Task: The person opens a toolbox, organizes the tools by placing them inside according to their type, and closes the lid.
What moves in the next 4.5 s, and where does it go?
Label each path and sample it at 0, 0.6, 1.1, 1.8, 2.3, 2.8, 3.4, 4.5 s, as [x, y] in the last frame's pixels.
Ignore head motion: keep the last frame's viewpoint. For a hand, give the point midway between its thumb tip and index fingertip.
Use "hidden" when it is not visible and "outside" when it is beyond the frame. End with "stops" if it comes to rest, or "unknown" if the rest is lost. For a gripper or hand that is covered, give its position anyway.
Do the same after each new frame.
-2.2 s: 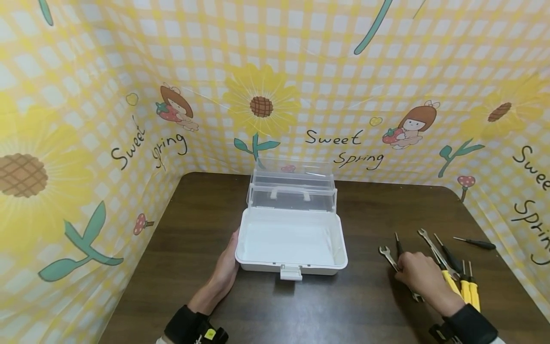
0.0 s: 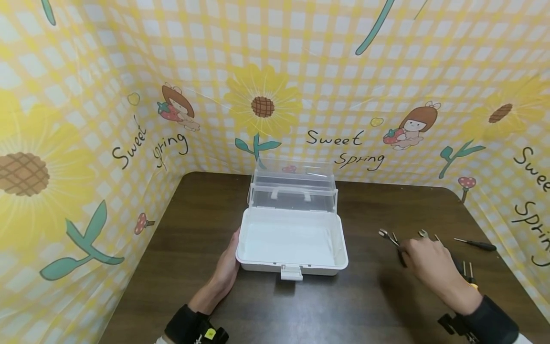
silver open-end wrench: [401, 248] [391, 230] [376, 215] [344, 207] [321, 201] [308, 200] [304, 207] [303, 207]
right hand: [396, 255] [383, 237] [369, 220] [338, 207] [315, 201] [305, 200] [299, 205] [295, 205]

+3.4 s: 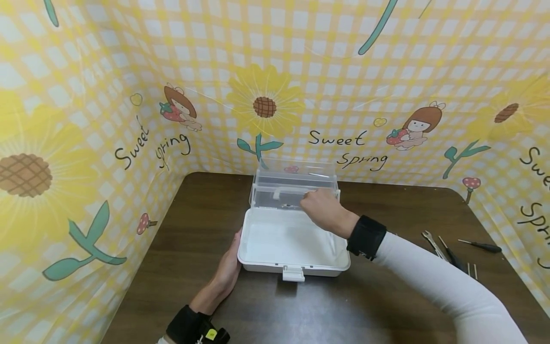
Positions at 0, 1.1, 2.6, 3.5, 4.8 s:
right hand: [301, 206] [297, 205] [342, 195] [380, 226] [396, 252]

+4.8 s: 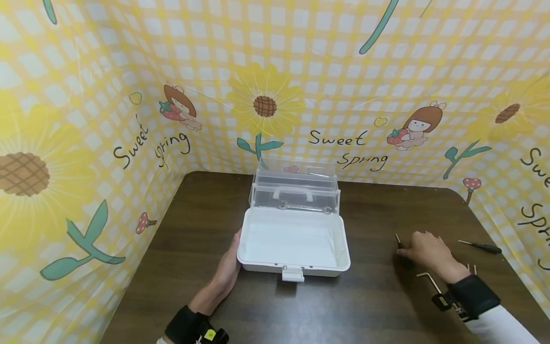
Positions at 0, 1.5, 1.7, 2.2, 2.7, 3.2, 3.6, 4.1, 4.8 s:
small black-handled screwdriver: [402, 250] [401, 247] [402, 241] [397, 224] [372, 196] [341, 182] [319, 179] [304, 183] [286, 183]
right hand: [396, 253] [394, 251] [394, 246] [385, 229] [366, 201] [341, 188] [318, 183] [302, 186] [286, 186]

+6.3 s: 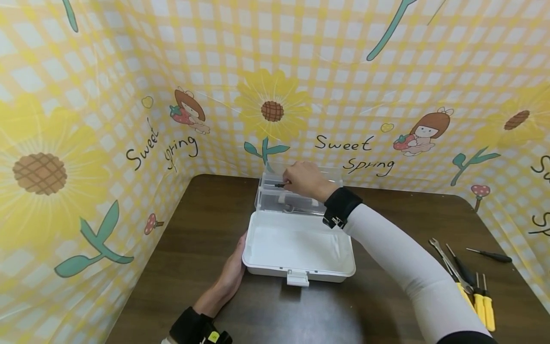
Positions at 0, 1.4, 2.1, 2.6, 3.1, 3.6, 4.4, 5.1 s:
right hand: [277, 187] [346, 186] [378, 220] [394, 252] [408, 269] [409, 276] [416, 278] [423, 279]

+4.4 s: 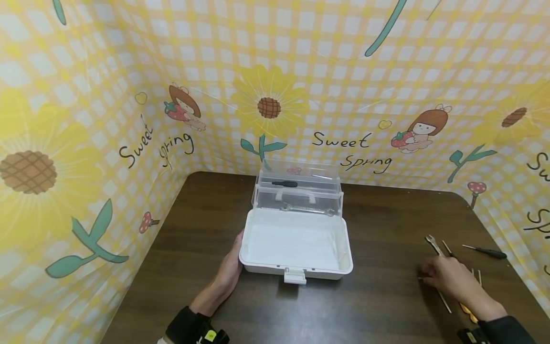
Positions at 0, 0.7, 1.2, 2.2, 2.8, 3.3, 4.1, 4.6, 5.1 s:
L-shaped hex key: [437, 290] [436, 289] [435, 288] [418, 236] [392, 199] [366, 174] [328, 160] [320, 168] [318, 171]
right hand: [412, 275] [419, 276] [414, 275] [398, 228] [371, 191] [345, 173] [312, 160] [307, 163] [304, 166]

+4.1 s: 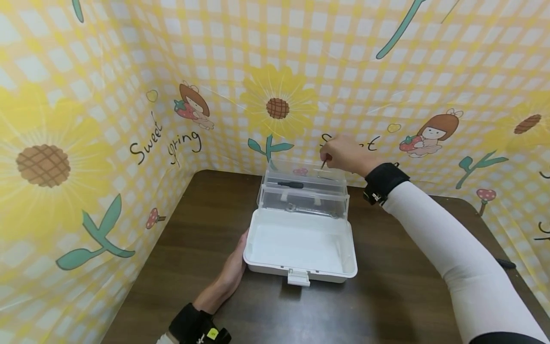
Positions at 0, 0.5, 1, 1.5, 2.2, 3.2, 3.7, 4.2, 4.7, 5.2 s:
L-shaped hex key: [335, 162] [326, 170] [325, 173] stops
right hand: [319, 162] [313, 164] [311, 167] [308, 170] [307, 169] [328, 166] [354, 176] [380, 202] [411, 239] [435, 272]

